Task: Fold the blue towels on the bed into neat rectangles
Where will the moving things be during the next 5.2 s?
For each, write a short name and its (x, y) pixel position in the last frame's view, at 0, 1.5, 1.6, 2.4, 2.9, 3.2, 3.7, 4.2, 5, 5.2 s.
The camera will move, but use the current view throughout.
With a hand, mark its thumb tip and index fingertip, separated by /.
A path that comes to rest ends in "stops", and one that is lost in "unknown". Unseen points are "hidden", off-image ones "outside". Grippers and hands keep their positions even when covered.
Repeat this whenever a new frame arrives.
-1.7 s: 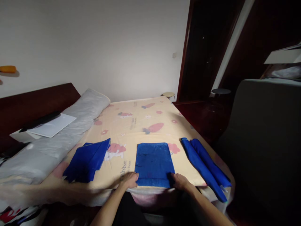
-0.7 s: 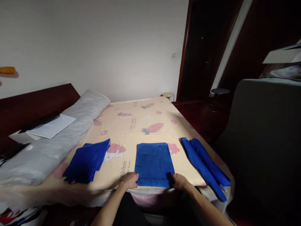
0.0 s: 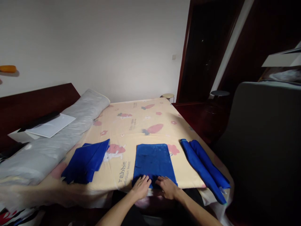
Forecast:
left hand: (147, 190)/(152, 182) (134, 181)/(136, 178) (133, 179)/(135, 176) (145, 186)/(147, 176) (147, 186)/(154, 178) (140, 184)/(144, 173) (140, 183)/(148, 178) (141, 181)/(145, 177) (140, 182)/(148, 174) (141, 180)/(146, 173)
right hand: (160, 194)/(155, 184) (173, 180)/(168, 174) (173, 177)/(168, 170) (168, 187)/(160, 176) (161, 196)/(151, 179) (167, 187)/(159, 174) (169, 183)/(162, 176) (170, 182)/(165, 177) (166, 184)/(158, 175) (166, 181)/(160, 174)

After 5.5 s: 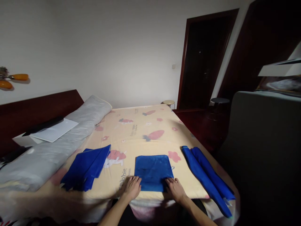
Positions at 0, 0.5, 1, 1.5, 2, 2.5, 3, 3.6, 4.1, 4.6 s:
left hand: (140, 185)/(143, 180) (145, 193)/(151, 188) stops
right hand: (168, 187)/(164, 181) (168, 191)/(162, 187) (167, 193)/(162, 187) (167, 193)/(162, 186) (166, 193)/(161, 185) stops

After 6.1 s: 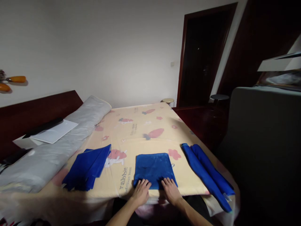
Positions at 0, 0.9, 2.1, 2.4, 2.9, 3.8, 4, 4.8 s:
left hand: (147, 193)/(152, 185) (147, 193)/(152, 184) (147, 193)/(152, 184) (147, 193)/(152, 184) (144, 192)/(149, 184) (142, 190)/(145, 184) (141, 187)/(142, 182) (139, 184)/(138, 180)
right hand: (165, 190)/(161, 181) (164, 190)/(160, 181) (164, 191)/(161, 182) (164, 192)/(161, 183) (170, 192)/(162, 181) (176, 190)/(171, 184) (176, 187)/(172, 180) (176, 185)/(173, 179)

